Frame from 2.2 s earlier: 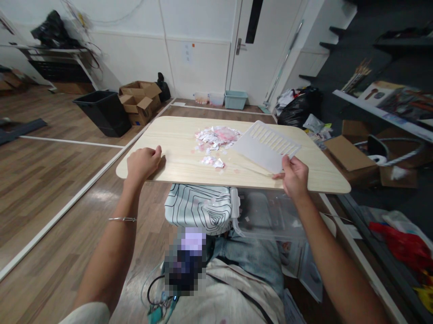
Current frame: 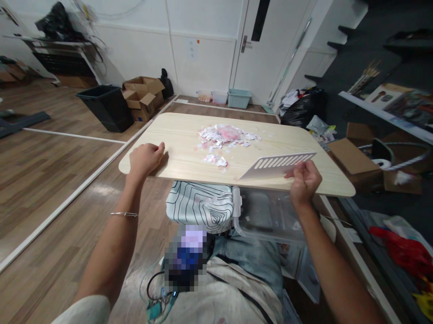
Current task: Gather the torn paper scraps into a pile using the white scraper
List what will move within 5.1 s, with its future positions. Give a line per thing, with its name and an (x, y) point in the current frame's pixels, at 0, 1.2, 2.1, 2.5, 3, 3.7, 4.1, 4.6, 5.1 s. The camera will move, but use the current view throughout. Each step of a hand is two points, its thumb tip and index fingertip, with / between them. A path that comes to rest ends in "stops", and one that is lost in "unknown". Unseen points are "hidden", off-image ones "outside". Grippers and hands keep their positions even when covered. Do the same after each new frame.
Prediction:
white slotted plastic scraper: (277, 167) (259, 172) (262, 167) (259, 168) (270, 167) (273, 163) (277, 165) (276, 161) (280, 168)
right hand: (294, 157)/(294, 171) (274, 170)/(265, 172) (277, 168)/(276, 175) (277, 167)/(276, 174) (285, 163)/(287, 173) (291, 162)/(292, 171) (296, 161)/(295, 169) (296, 160)/(295, 170) (301, 159)/(297, 170)

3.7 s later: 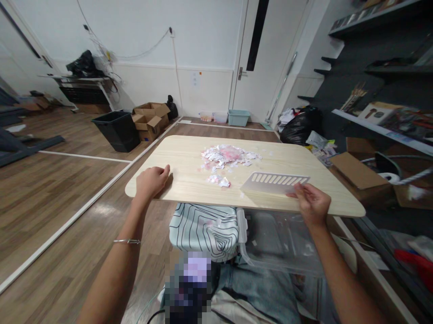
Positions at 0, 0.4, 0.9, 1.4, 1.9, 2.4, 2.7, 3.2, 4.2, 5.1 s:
white slotted plastic scraper: (275, 184) (279, 185) (278, 181) (282, 188) (275, 186) (286, 187) (280, 187) (273, 185) (278, 183) (256, 161)
left hand: (167, 166)/(164, 182) (167, 166)/(164, 182) (168, 166)/(165, 182) (167, 166)/(164, 182) (167, 166)/(164, 182) (167, 166)/(164, 182) (167, 167)/(164, 182) (166, 166)/(164, 181) (168, 166)/(167, 182) (170, 158)/(166, 169)
right hand: (292, 183)/(295, 191) (296, 182)/(298, 189) (296, 181)/(297, 189) (301, 181)/(300, 190) (294, 181)/(294, 190) (302, 177)/(303, 192) (294, 178)/(299, 188) (279, 186)/(290, 185) (292, 181)/(294, 186) (266, 156)/(267, 158)

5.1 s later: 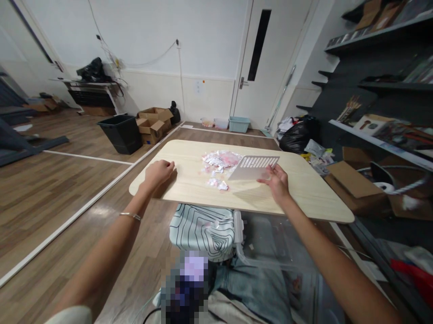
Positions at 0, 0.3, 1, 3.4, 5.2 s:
white slotted plastic scraper: (254, 167) (255, 172) (250, 177) (245, 176) (241, 184)
left hand: (172, 162)/(168, 173) (172, 161)/(168, 159) (173, 161)/(167, 161) unknown
right hand: (263, 163)/(263, 165) (264, 164)/(264, 166) (257, 168)/(262, 175) (253, 170)/(258, 175) (245, 182)/(253, 179)

